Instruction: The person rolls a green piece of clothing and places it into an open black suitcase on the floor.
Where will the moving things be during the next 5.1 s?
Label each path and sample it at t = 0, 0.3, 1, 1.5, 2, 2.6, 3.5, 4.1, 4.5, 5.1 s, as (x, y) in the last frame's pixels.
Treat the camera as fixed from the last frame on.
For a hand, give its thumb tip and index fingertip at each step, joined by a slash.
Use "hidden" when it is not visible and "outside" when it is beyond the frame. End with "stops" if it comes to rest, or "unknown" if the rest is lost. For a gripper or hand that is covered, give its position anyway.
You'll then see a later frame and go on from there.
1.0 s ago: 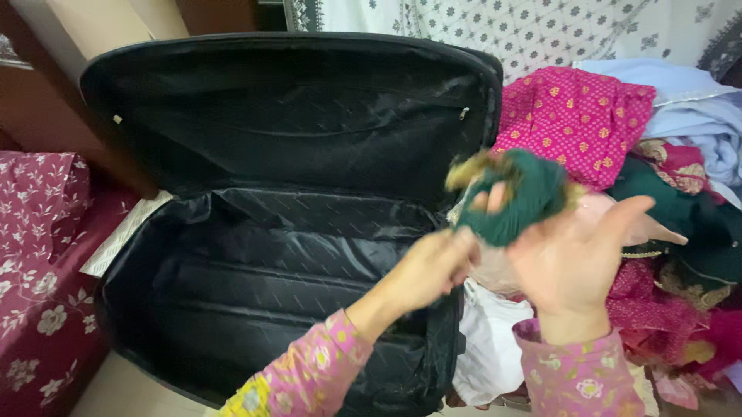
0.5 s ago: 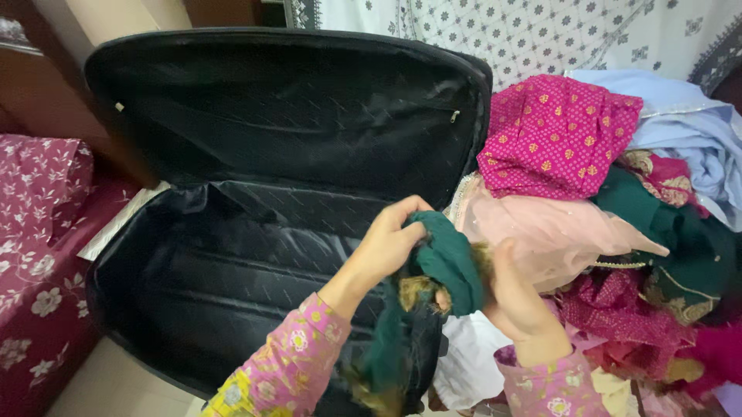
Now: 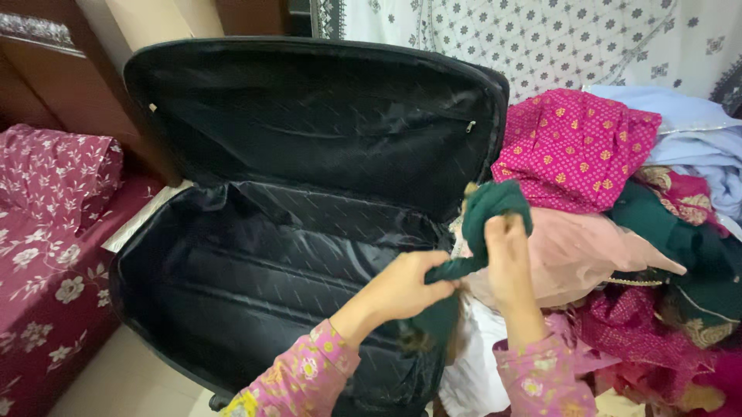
green cloth with gold trim: (489, 222) (437, 266) (489, 230) (495, 234) (469, 238) (441, 235) (423, 238) (400, 260) (406, 264) (404, 271)
left hand: (454, 286)/(452, 278) (414, 239)/(419, 232) (461, 248)/(453, 239) (451, 242)/(465, 243) (455, 263)/(459, 239) (428, 243)/(423, 227) (415, 252)/(405, 233) (396, 280)/(384, 256) (402, 275)/(390, 259) (401, 283)/(378, 266)
right hand: (501, 211)/(480, 196) (479, 243)/(439, 257) (483, 226)/(484, 208) (486, 231)/(494, 211) (471, 240)/(467, 222) (429, 262)/(458, 219) (424, 252)/(439, 228) (401, 265)/(410, 261) (408, 266)/(417, 265) (407, 275)/(421, 277)

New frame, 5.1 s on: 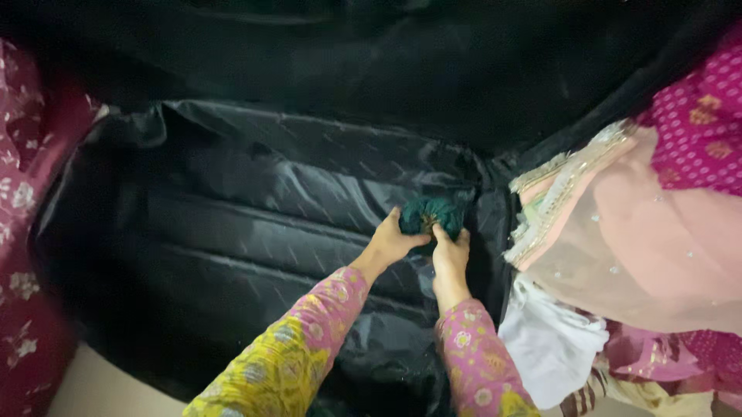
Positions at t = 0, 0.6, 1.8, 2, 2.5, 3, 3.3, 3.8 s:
left hand: (428, 239)/(395, 207) (429, 234)/(411, 206) (407, 240)/(425, 207) (408, 239)/(423, 209) (419, 222)/(427, 202) (472, 215)/(474, 202) (609, 214)/(614, 192) unknown
right hand: (438, 225)/(456, 223) (443, 223)/(462, 230) (408, 236)/(431, 205) (403, 233)/(427, 203) (429, 214)/(435, 196) (476, 195)/(470, 176) (627, 187)/(621, 146) unknown

